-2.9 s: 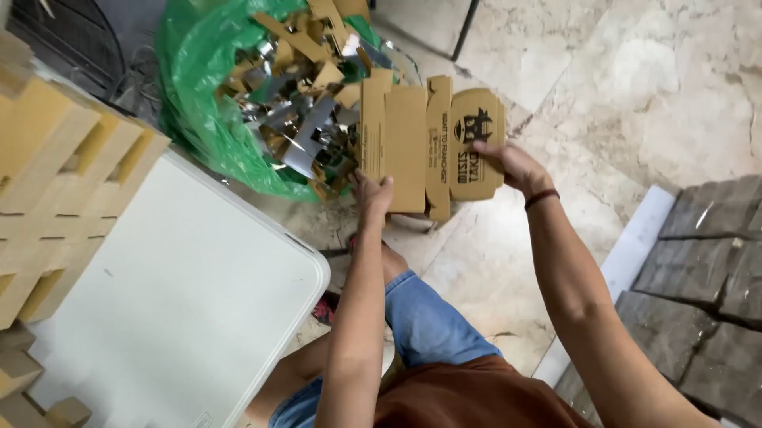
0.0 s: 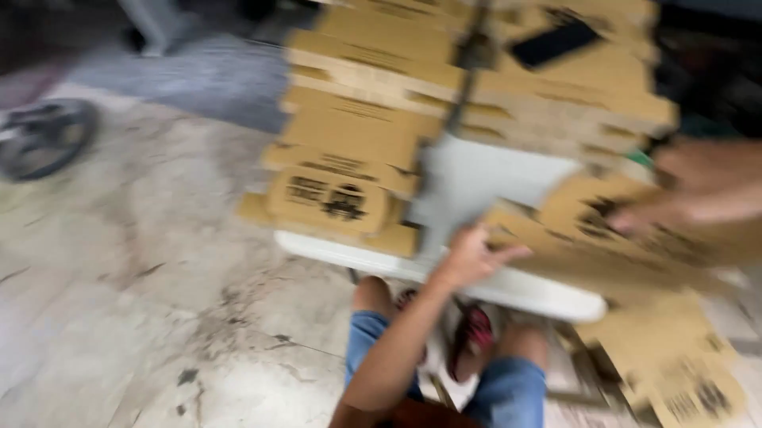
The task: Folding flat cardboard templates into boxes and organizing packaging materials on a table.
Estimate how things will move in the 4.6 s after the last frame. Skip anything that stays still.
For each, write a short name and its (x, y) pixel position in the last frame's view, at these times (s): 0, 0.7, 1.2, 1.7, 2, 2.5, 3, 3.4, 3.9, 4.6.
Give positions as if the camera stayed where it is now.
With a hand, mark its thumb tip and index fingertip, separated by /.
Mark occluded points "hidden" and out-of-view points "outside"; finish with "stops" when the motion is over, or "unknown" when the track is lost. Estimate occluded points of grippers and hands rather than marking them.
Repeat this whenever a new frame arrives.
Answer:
stack of flat printed cardboard box templates: (607, 244) (664, 332) (514, 382) (453, 391) (423, 374) (416, 412) (414, 401) (429, 414) (425, 414) outside
left hand: (528, 254)/(517, 242) (460, 297)/(509, 278) (485, 351)/(469, 340) (416, 354)/(421, 321) (370, 334)/(375, 318) (451, 344)/(440, 329) (428, 331)/(398, 353) (409, 329)/(382, 357) (393, 331)/(366, 361) (390, 346)/(366, 380)

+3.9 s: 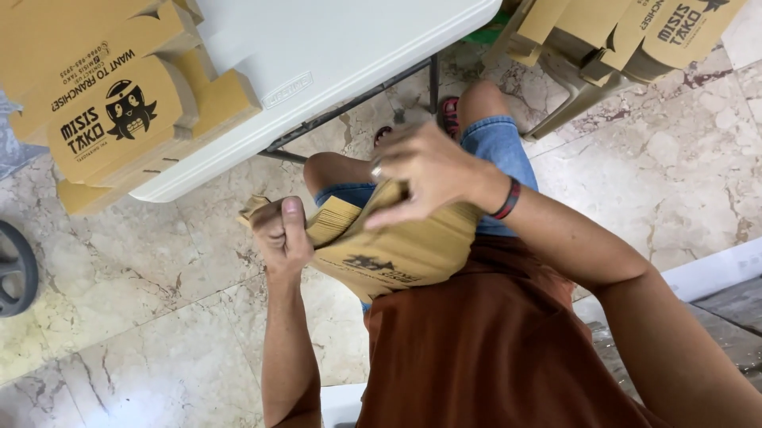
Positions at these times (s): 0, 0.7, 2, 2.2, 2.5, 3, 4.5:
stack of flat printed cardboard box templates: (371, 244) (382, 250) (381, 247) (380, 248) (379, 257) stops
left hand: (289, 199)/(295, 241) (276, 219)/(294, 260) (269, 238)/(289, 269) (275, 233)/(289, 269) (270, 243)/(289, 275) (273, 249)/(294, 278) (279, 234)/(280, 273)
right hand: (368, 226)/(388, 188) (459, 242)/(438, 230) (427, 202)/(400, 182) (448, 244)/(412, 227) (446, 263)/(413, 235) (449, 263)/(418, 243) (445, 269)/(411, 241)

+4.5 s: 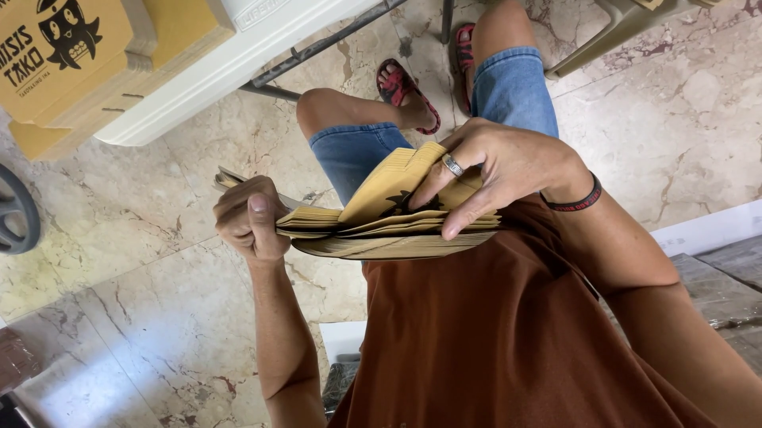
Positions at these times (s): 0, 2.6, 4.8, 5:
stack of flat printed cardboard box templates: (371, 222) hidden (276, 170) (326, 155)

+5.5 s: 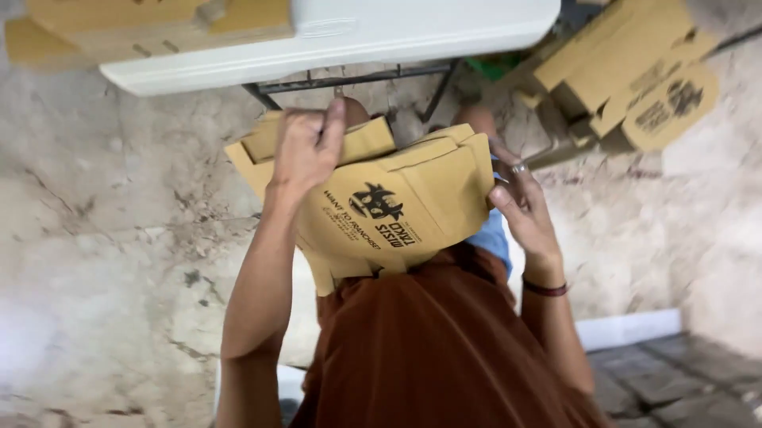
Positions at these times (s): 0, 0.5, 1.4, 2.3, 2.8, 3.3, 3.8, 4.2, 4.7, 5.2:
stack of flat printed cardboard box templates: (369, 200) (357, 234) (357, 239) (370, 224) (375, 217) stops
left hand: (340, 109)/(332, 153) (239, 183)/(259, 226) (260, 178)/(262, 224) (271, 167)/(266, 210) (281, 158)/(269, 202) (275, 164)/(270, 208) (278, 164)/(262, 204) (270, 169)/(267, 213) (280, 156)/(257, 199) (280, 161)/(263, 205)
right hand: (494, 182)/(494, 144) (431, 250)/(417, 243) (445, 253)/(416, 246) (433, 210)/(438, 193) (439, 242)/(409, 212) (437, 241)/(407, 218) (437, 234)/(409, 211) (426, 211)/(403, 175) (432, 253)/(401, 202) (431, 248)/(403, 206)

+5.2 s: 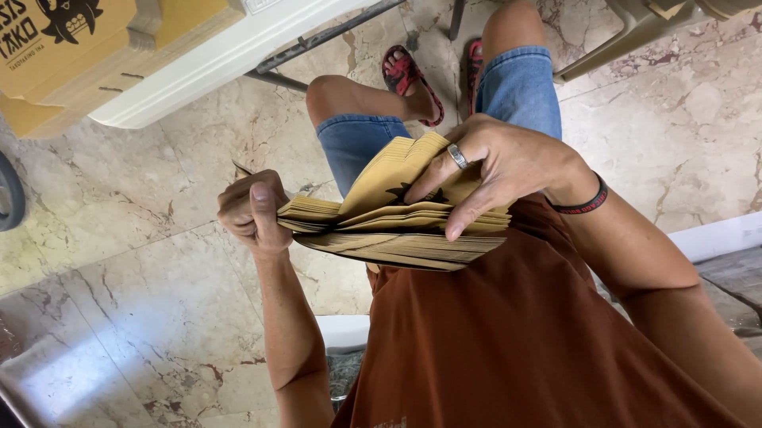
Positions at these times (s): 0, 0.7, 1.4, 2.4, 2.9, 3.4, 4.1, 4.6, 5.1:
left hand: (260, 186)/(266, 228) (260, 192)/(269, 231) (264, 182)/(267, 225) (267, 171)/(262, 217) (268, 177)/(265, 221) (267, 178)/(262, 220) (268, 179)/(265, 221) (269, 183)/(265, 224) (271, 170)/(267, 217)
right hand: (452, 240)/(411, 197) (449, 244)/(407, 204) (445, 248)/(405, 203) (429, 257)/(385, 177) (433, 241)/(388, 181) (409, 178)/(385, 162) (428, 246)/(384, 185) (430, 244)/(384, 188) (422, 190)/(370, 186)

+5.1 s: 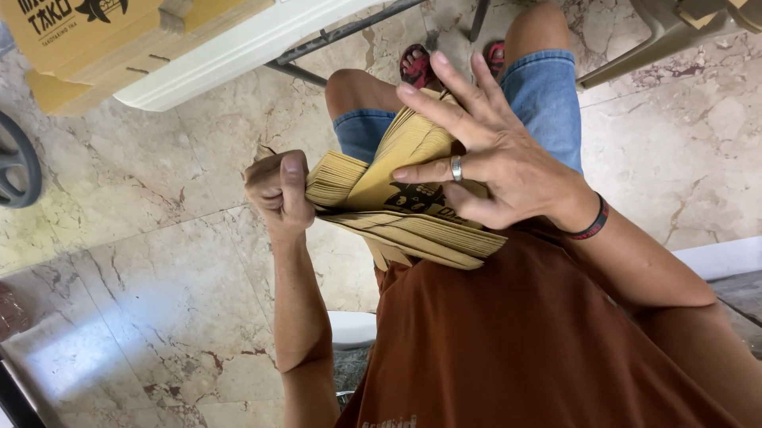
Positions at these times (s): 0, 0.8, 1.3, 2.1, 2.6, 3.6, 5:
right hand: (442, 184)/(390, 177) (437, 239)/(399, 181) (430, 168)/(387, 180) (431, 230)/(396, 177) (415, 165)/(384, 165) (428, 238)/(391, 181) (427, 249)/(382, 192)

